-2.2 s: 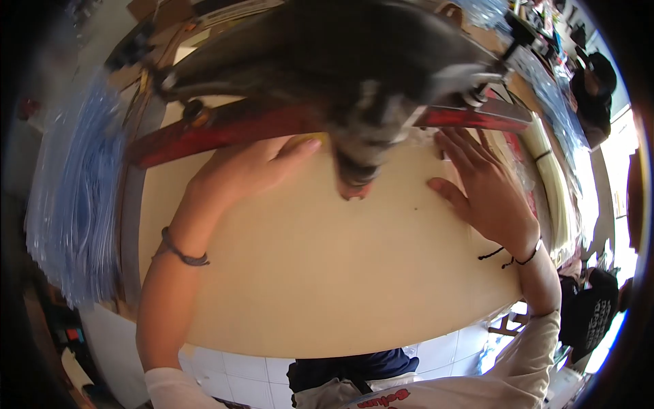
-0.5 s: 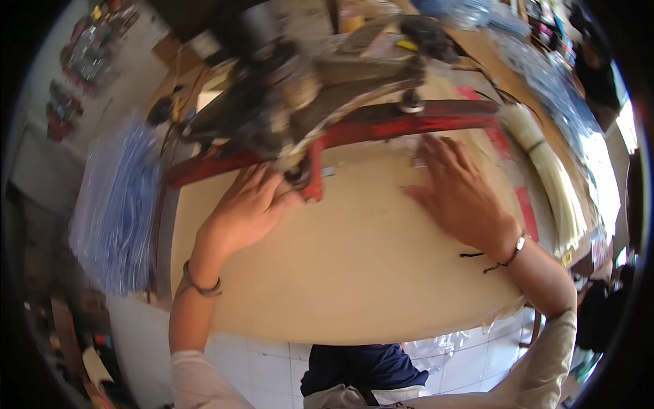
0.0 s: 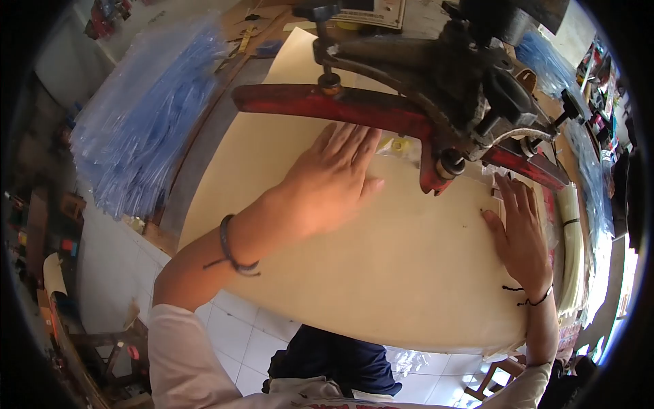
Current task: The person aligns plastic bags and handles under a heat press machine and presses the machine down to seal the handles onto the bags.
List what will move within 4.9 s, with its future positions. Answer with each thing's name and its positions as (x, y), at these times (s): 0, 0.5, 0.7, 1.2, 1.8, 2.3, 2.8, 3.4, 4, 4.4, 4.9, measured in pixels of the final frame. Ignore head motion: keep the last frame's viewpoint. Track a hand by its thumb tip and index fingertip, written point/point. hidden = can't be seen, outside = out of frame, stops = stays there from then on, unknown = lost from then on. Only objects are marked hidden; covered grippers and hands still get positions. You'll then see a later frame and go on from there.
clear plastic bag with yellow tab: (409, 151) (454, 161) (451, 161) (455, 159) (484, 165) (470, 163) (468, 163) (464, 162) (464, 160) (456, 159) (454, 158)
left hand: (377, 184)/(371, 128) (395, 191)/(400, 147) (392, 185)/(400, 152) (399, 193)/(397, 167) (450, 211)/(449, 155) (469, 213)/(478, 169) (469, 209)/(478, 169) (468, 209)/(477, 168) (466, 204)/(475, 173) (478, 213)/(492, 183) (494, 227)/(500, 186)
right hand: (491, 212)/(500, 180) (488, 215)/(502, 184) (487, 216)/(503, 185) (489, 216)/(506, 181) (489, 219)/(496, 178) (482, 222)/(494, 179) (501, 217)/(524, 171) (510, 209)/(511, 185) (508, 214)/(508, 190) (506, 218)/(510, 185) (509, 218)/(521, 171)

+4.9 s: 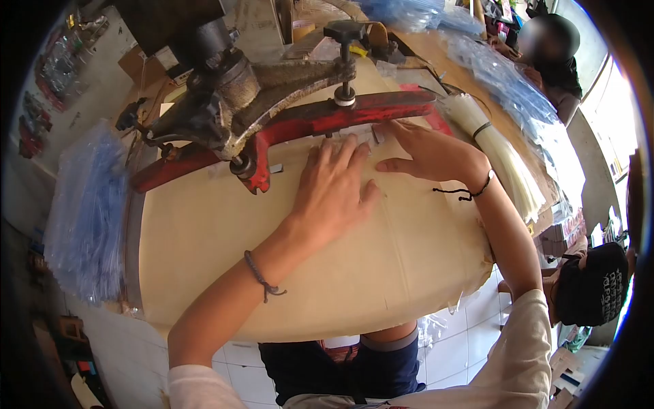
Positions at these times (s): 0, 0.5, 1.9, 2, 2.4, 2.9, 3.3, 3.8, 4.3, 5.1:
clear plastic bag with yellow tab: (296, 146) (296, 147) (295, 148) (294, 147) (293, 147) (294, 152) (295, 153) (294, 156) (293, 158) (256, 168)
left hand: (370, 183)/(359, 144) (369, 186)/(361, 144) (355, 190)/(335, 149) (356, 189)/(335, 150) (357, 191)/(334, 151) (352, 189)/(328, 156) (349, 192)/(317, 162) (345, 188)/(318, 161) (343, 189)/(322, 161) (238, 215)/(235, 183)
right hand: (380, 167)/(380, 117) (377, 167)/(379, 118) (371, 171)/(369, 139) (370, 173)/(365, 142) (370, 172)/(369, 144) (368, 178)/(368, 143) (368, 181)/(371, 142) (363, 187)/(365, 135) (362, 184)/(355, 146) (360, 184)/(355, 142)

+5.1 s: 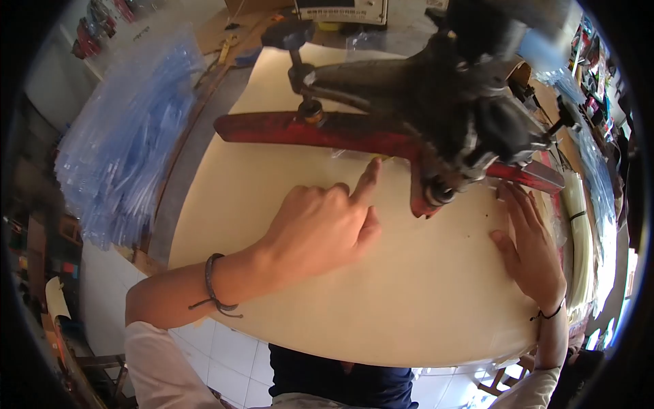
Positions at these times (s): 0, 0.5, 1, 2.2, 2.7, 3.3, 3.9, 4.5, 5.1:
clear plastic bag with yellow tab: (399, 164) (401, 156) (401, 158) (451, 172) (398, 164) (399, 161) (451, 173) stops
left hand: (358, 214)/(367, 171) (353, 202)/(363, 163) (351, 199)/(363, 162) (375, 198)/(383, 165) (340, 190)/(347, 160) (338, 196)/(346, 159) (375, 206)/(391, 172) (391, 209)/(370, 209) (392, 208)/(397, 183)
right hand: (497, 232)/(505, 186) (489, 223)/(498, 183) (489, 220)/(497, 183) (498, 226)/(506, 191) (495, 224)/(500, 188) (494, 224)/(500, 187) (497, 226)/(506, 191) (502, 246)/(517, 192) (502, 238)/(521, 193)

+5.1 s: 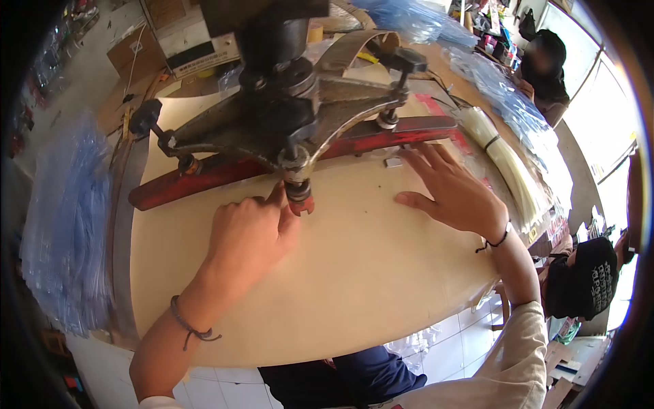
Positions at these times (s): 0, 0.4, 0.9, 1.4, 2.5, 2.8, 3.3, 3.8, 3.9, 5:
left hand: (285, 215)/(283, 192) (284, 218)/(268, 220) (284, 214)/(276, 186) (281, 220)/(270, 224) (241, 213)/(242, 183) (242, 220)/(243, 187) stops

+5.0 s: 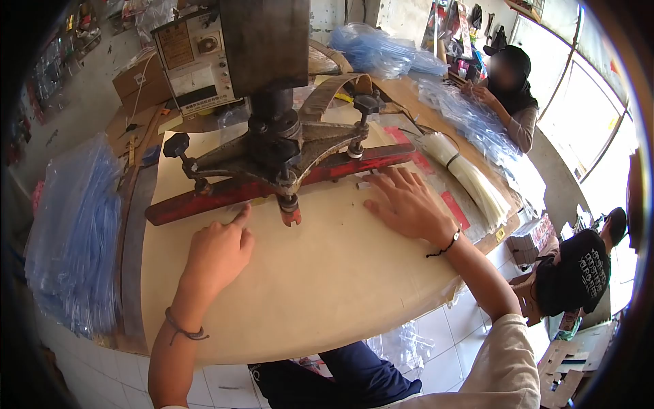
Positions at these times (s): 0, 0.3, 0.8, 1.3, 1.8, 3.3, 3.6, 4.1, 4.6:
right hand: (372, 203)/(370, 176) (372, 202)/(370, 174) (373, 205)/(372, 178) (374, 203)/(374, 177) (375, 206)/(383, 169) (374, 202)/(373, 177) stops

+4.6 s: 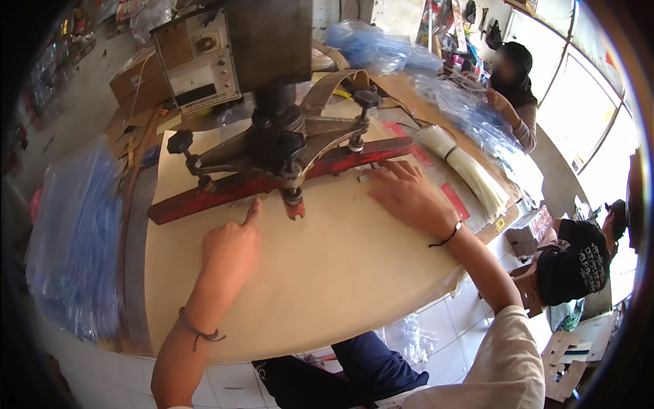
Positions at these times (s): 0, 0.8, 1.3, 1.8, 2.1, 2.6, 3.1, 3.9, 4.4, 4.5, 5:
left hand: (250, 234)/(255, 198) (258, 228)/(262, 196) (267, 220)/(272, 195) (269, 222)/(268, 195) (269, 223)/(269, 196) (269, 226)/(269, 196) (269, 226)/(272, 198) (274, 246)/(283, 228) (309, 330)/(313, 329) (309, 332)/(315, 332) (289, 363)/(309, 364)
right hand: (378, 195)/(372, 171) (379, 195)/(373, 173) (378, 193)/(375, 169) (378, 191)/(372, 170) (379, 192)/(373, 171) (380, 193)/(376, 172) (381, 193)/(376, 172) (389, 193)/(385, 187) (327, 339)/(331, 320) (332, 336)/(331, 320) (315, 332)/(320, 319)

